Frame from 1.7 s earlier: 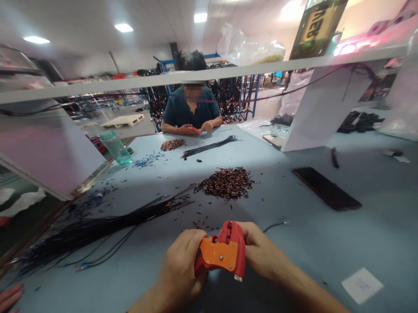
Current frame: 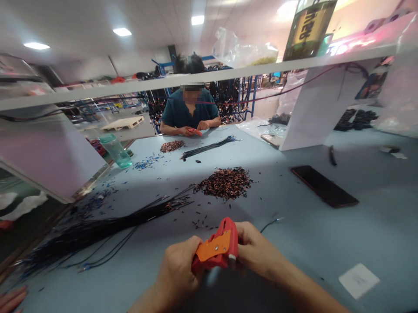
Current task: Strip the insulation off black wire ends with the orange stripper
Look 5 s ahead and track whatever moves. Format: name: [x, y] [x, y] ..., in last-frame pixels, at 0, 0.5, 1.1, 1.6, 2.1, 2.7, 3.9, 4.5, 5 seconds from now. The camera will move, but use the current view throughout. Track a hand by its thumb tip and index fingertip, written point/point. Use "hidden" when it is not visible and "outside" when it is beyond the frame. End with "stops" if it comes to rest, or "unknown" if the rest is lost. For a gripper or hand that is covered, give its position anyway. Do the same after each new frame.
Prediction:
orange and red wire stripper: [206, 251] [188, 230] [203, 239] [205, 242] [205, 243] [205, 244] [203, 241] [201, 238] [191, 226]
black wire with blue terminal: [263, 230] [261, 223] [252, 220] [250, 223] [250, 226] [251, 227] [247, 227] [248, 227] [247, 224]
left hand: [212, 255]/[206, 259] [204, 246]/[202, 248] [212, 273]/[218, 267] [213, 283]/[218, 273] [213, 286]/[219, 276] [216, 274]/[212, 281] [213, 268]/[208, 272] [206, 261]/[206, 274] [201, 245]/[206, 251]
right hand: [225, 253]/[223, 256] [224, 228]/[224, 232] [235, 216]/[233, 223] [236, 216]/[231, 224] [236, 219]/[231, 226] [237, 220]/[233, 230] [234, 219]/[231, 228] stops

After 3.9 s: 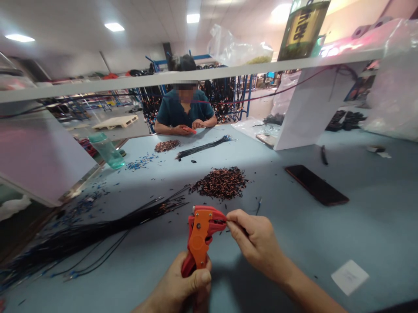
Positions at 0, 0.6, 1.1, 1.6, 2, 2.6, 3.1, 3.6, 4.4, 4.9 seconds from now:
orange and red wire stripper: [199, 243] [197, 241] [185, 229] [190, 246] [205, 259] [209, 260] [207, 259] [203, 255] [187, 231] [199, 243]
black wire with blue terminal: [243, 229] [243, 228] [243, 225] [241, 228] [255, 225] [252, 227] [252, 228] [252, 228] [242, 223] [244, 224]
left hand: [208, 272]/[203, 276] [202, 265]/[201, 278] [196, 248]/[201, 254] [208, 272]/[207, 268] [200, 260]/[204, 241] [199, 261]/[206, 239] [200, 260]/[204, 249] [205, 262]/[199, 267] [192, 253]/[201, 250] [203, 286]/[211, 273]
right hand: [230, 221]/[227, 230] [231, 219]/[229, 228] [229, 219]/[228, 228] [223, 228]/[226, 237] [213, 241]/[221, 247] [215, 254]/[224, 256] [212, 253]/[221, 258] [219, 256]/[219, 261] [227, 221]/[222, 224] [230, 218]/[227, 225]

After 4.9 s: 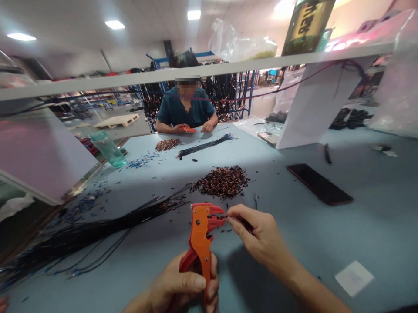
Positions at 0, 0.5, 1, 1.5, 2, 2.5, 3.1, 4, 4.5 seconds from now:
left hand: [205, 285]/[213, 273] [207, 289]/[214, 277] [209, 290]/[212, 281] [211, 286]/[206, 286] [211, 284]/[205, 284] [215, 283]/[208, 286] [214, 281]/[205, 284] [213, 276]/[203, 278] [212, 279]/[203, 280]
right hand: [232, 217]/[228, 225] [232, 219]/[229, 225] [233, 221]/[229, 231] [233, 222]/[230, 232] stops

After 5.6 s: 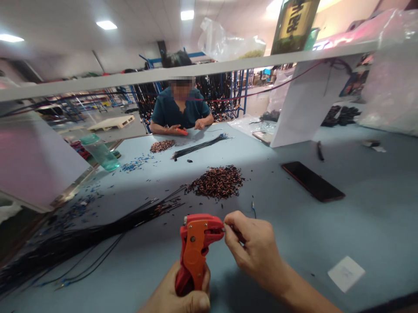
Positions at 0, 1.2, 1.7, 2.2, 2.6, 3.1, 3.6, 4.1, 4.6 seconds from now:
orange and red wire stripper: [193, 256] [191, 256] [189, 244] [189, 244] [184, 252] [207, 272] [208, 266] [206, 264] [200, 264]
black wire with blue terminal: [239, 235] [242, 235] [232, 241] [233, 235] [234, 238] [242, 223] stops
left hand: [206, 302]/[200, 295] [202, 307]/[207, 293] [198, 286]/[207, 275] [199, 287]/[209, 258] [203, 287]/[205, 260] [196, 274]/[203, 248] [196, 271]/[201, 243] [198, 268]/[201, 251] [202, 266]/[197, 270]
right hand: [230, 223]/[228, 235] [230, 227]/[222, 231] [219, 236]/[216, 243] [220, 231]/[218, 238] [217, 233]/[222, 247] [216, 252]/[218, 254] [211, 253]/[222, 259] [212, 257]/[222, 263] [212, 260]/[214, 267]

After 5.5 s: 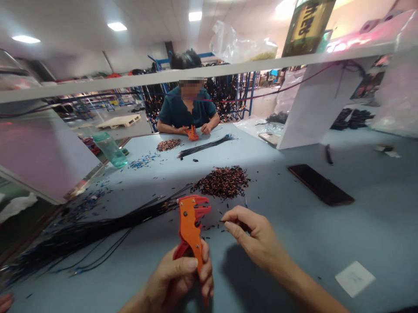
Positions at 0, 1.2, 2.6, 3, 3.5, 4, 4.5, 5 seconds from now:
orange and red wire stripper: [191, 233] [201, 248] [199, 250] [200, 250] [199, 250] [199, 248] [186, 231] [195, 241]
black wire with blue terminal: [244, 225] [245, 230] [246, 234] [247, 235] [244, 234] [242, 231] [248, 224] [245, 226]
left hand: [197, 262]/[205, 259] [208, 293]/[215, 283] [213, 283]/[207, 287] [215, 282]/[207, 286] [213, 279]/[203, 280] [211, 276]/[205, 279] [198, 252]/[197, 261] [207, 274]/[211, 270]
right hand: [227, 223]/[224, 228] [233, 223]/[229, 231] [234, 226]/[230, 236] [234, 226]/[231, 237] [234, 227]/[230, 238] [232, 224]/[228, 232] [238, 216]/[234, 224] [233, 221]/[227, 222]

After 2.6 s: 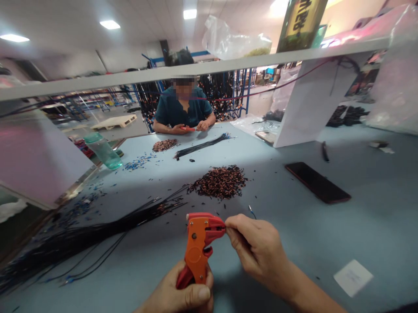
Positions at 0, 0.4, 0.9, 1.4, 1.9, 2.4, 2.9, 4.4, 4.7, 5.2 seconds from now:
orange and red wire stripper: [195, 255] [196, 254] [195, 254] [195, 252] [181, 235] [191, 245] [190, 246] [207, 266] stops
black wire with blue terminal: [243, 237] [244, 238] [241, 237] [239, 234] [245, 226] [242, 228] [237, 238] [243, 223] stops
left hand: [209, 290]/[204, 293] [212, 289]/[204, 292] [209, 286]/[200, 286] [207, 282]/[202, 285] [194, 257]/[193, 266] [202, 281]/[207, 275] [201, 287]/[209, 270] [197, 265]/[200, 245] stops
right hand: [231, 229]/[227, 240] [231, 229]/[228, 240] [231, 230]/[227, 241] [229, 227]/[225, 235] [235, 218]/[231, 226] [230, 223]/[223, 224] [224, 232]/[218, 241] [212, 254]/[222, 260] [210, 253]/[220, 262] [211, 254]/[222, 266]

